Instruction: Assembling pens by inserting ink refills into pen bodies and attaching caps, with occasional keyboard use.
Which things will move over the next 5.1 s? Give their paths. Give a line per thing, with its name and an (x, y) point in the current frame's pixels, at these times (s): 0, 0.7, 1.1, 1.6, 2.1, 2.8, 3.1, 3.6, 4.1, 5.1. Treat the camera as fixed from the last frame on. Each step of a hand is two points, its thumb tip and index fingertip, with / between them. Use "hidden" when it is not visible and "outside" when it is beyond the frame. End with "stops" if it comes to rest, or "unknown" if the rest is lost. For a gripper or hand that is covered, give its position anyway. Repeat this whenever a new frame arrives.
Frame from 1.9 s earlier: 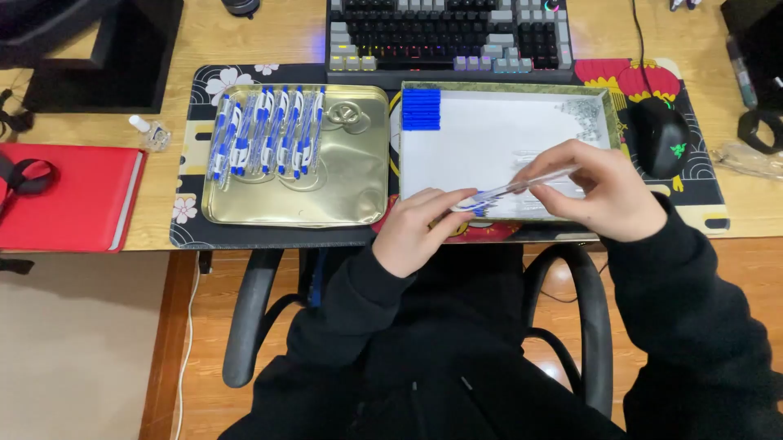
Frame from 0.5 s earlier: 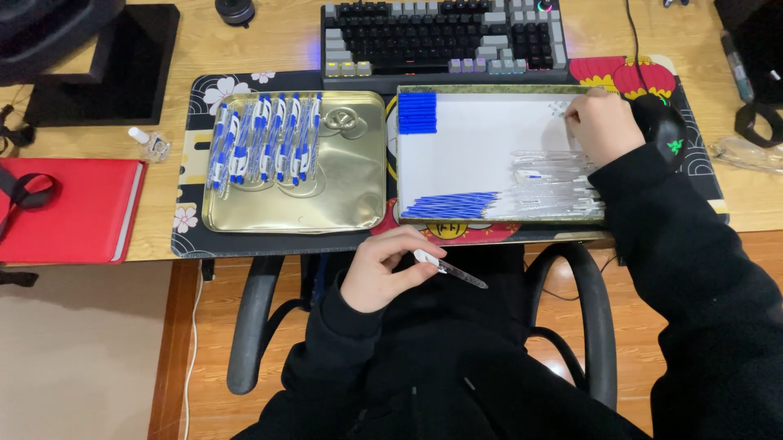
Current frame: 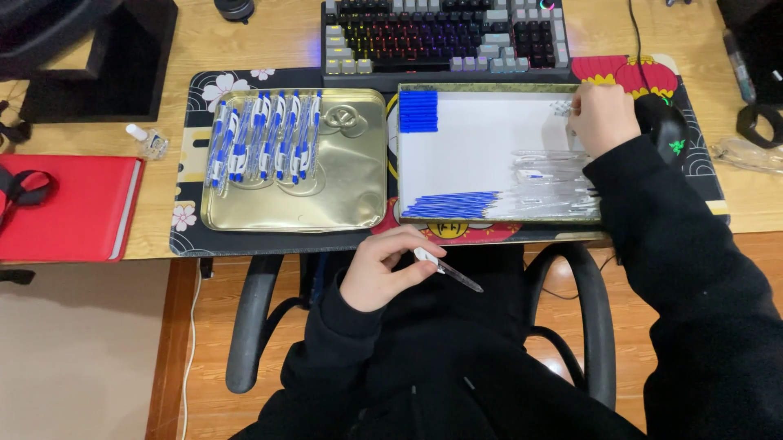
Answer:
clear pen body with white clip: (448, 269) (421, 248) (429, 253) (437, 249) (432, 241) (429, 242) (421, 235) (418, 237) (417, 242) (401, 237)
thin blue ink refill: hidden hidden hidden hidden hidden (456, 181) (488, 168) (472, 197) hidden hidden
left hand: (437, 264)/(443, 252) (430, 255)/(437, 244) (454, 247)/(462, 235) (454, 253)/(456, 239) (445, 245)/(451, 225) (445, 244)/(450, 228) (436, 235)/(441, 218) (437, 234)/(440, 224) (437, 239)/(430, 211) (421, 229)/(422, 217)
right hand: (582, 112)/(579, 110) (570, 114)/(565, 107) (489, 223)/(476, 214) (467, 248)/(458, 241) (454, 196)/(452, 191) (463, 188)/(461, 183) (490, 177)/(500, 118) (482, 197)/(496, 152) (440, 147)/(436, 125) (457, 214)/(444, 210)

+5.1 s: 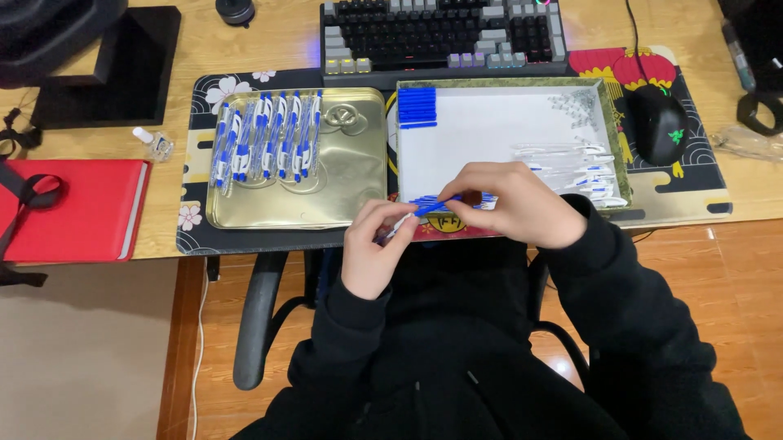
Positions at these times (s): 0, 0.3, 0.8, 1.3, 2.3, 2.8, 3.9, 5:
clear pen body with white clip: (396, 227) (402, 227) (402, 230) (410, 231) (413, 232) (423, 230) (342, 194) (321, 131)
blue pen cap plunger: (434, 205) (432, 212) (428, 213) (431, 220) (427, 226) (435, 222) (307, 208) hidden
left hand: (416, 219)/(417, 207) (421, 222)/(422, 209) (421, 225)/(422, 212) (428, 229)/(430, 215) (430, 230)/(431, 214) (440, 233)/(439, 214) (339, 200)/(322, 193) (344, 168)/(331, 165)
right hand: (450, 202)/(437, 198) (448, 205)/(439, 201) (444, 209)/(433, 201) (443, 218)/(435, 213) (435, 225)/(430, 227) (461, 213)/(445, 193) (482, 204)/(466, 203) (481, 203)/(470, 199)

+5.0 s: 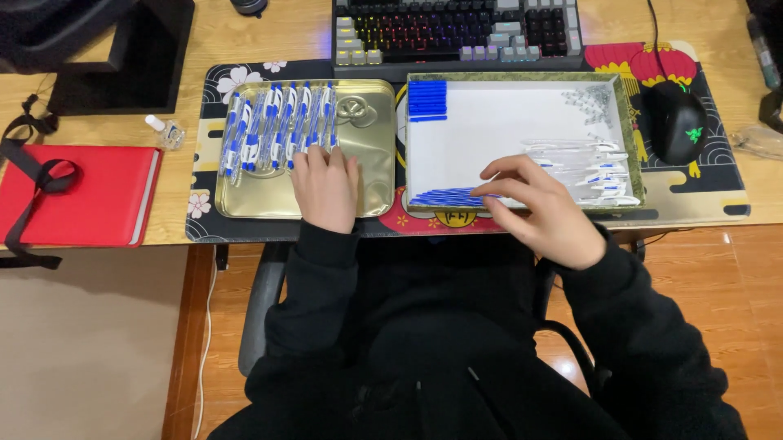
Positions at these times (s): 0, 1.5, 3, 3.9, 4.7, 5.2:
clear pen body with white clip: hidden (523, 183) (458, 213) (448, 217) (435, 213) (420, 205)
thin blue ink refill: hidden hidden hidden hidden (454, 195) (484, 155)
left hand: (352, 161)/(338, 157) (429, 205)/(427, 184) (446, 225)/(448, 200) (441, 225)/(454, 203) (434, 221)/(443, 198) (422, 213)/(428, 194)
right hand: (487, 198)/(477, 194) (511, 196)/(509, 177) (575, 110)/(576, 119) (469, 211)/(461, 202) (458, 196)/(459, 191) (486, 155)/(480, 141)

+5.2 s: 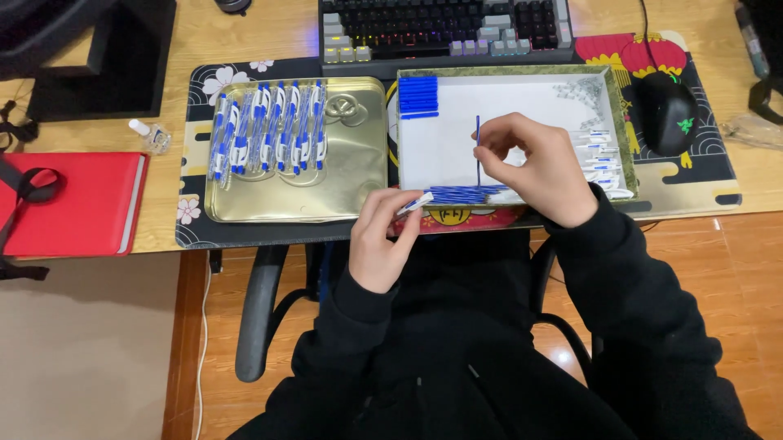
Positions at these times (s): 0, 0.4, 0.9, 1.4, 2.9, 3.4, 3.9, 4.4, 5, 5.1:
clear pen body with white clip: (415, 203) (410, 202) (407, 200) (393, 204) (393, 204) (349, 192) (354, 188) (345, 207) (336, 206) (325, 196)
blue pen cap plunger: (420, 115) (420, 115) (420, 115) (419, 122) (411, 190) (346, 178) (352, 175) hidden hidden hidden
black computer mouse with green logo: (667, 114) (667, 114) (667, 114) (667, 114) (667, 114) (655, 105) (639, 83) stops
left hand: (417, 210)/(422, 192) (413, 209)/(419, 189) (411, 207)/(415, 187) (399, 205)/(403, 189) (398, 206)/(403, 187) (352, 199)/(347, 175) (354, 200)/(338, 162) (344, 191)/(334, 160) (331, 191)/(287, 154) (319, 181)/(268, 146)
right hand: (480, 150)/(474, 136) (485, 146)/(490, 135) (447, 134)/(441, 130) (432, 121)/(438, 120) (410, 197)/(398, 187) (640, 124)/(679, 82) (625, 94)/(642, 58) (625, 95)/(638, 56) (627, 96)/(644, 52) (628, 96)/(644, 52)

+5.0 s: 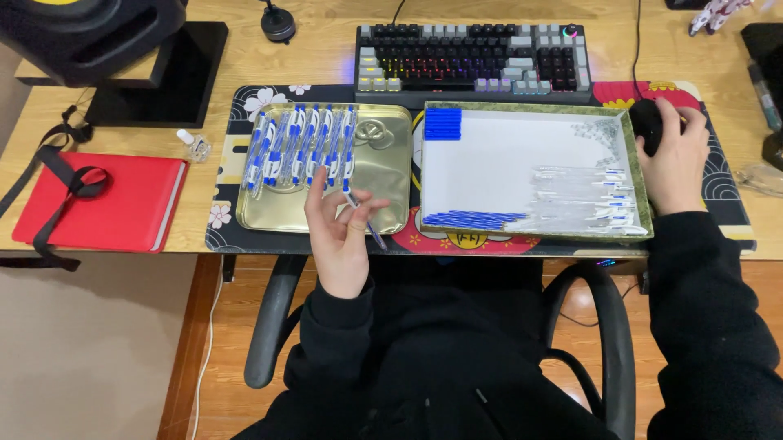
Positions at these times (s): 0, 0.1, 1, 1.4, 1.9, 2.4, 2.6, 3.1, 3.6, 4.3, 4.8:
left hand: (361, 206)/(325, 169) (352, 195)/(309, 161) (372, 143)/(380, 136) (361, 135)/(367, 137) (386, 120)/(370, 122) (401, 65)/(391, 43) (414, 69)/(401, 42) (395, 69)/(406, 56) (397, 65)/(405, 46) (418, 79)/(418, 72) (413, 66)/(404, 64)
right hand: (642, 139)/(659, 100) (643, 139)/(659, 100) (643, 139)/(658, 107) (640, 142)/(657, 111) (632, 142)/(649, 111) (672, 36)/(684, 12) (541, 37)/(548, 8) (471, 63)/(457, 46) (449, 76)/(434, 71) (508, 60)/(496, 37) (451, 74)/(451, 62)

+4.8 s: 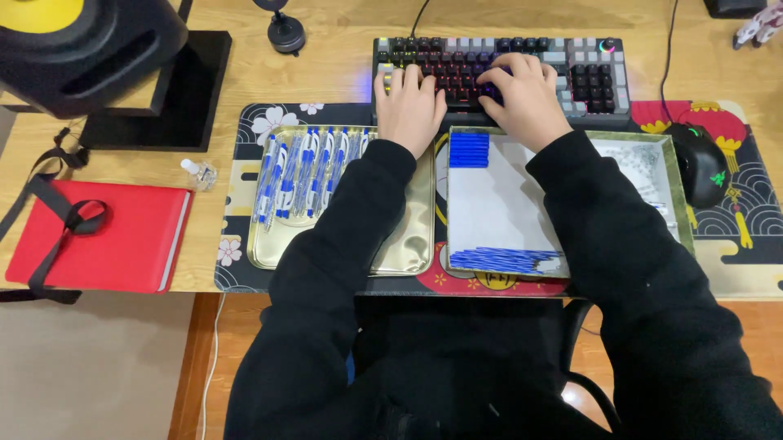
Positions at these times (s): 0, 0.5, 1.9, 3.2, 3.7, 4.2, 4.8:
left hand: (440, 88)/(429, 85) (438, 87)/(429, 83) (434, 89)/(431, 77) (391, 72)/(410, 40) (406, 71)/(419, 58) (427, 86)/(426, 74) (428, 87)/(425, 77)
right hand: (482, 97)/(481, 83) (522, 72)/(544, 53) (510, 92)/(504, 75) (517, 92)/(509, 76) (501, 108)/(477, 101) (664, 94)/(655, 82) (683, 169)/(691, 133)

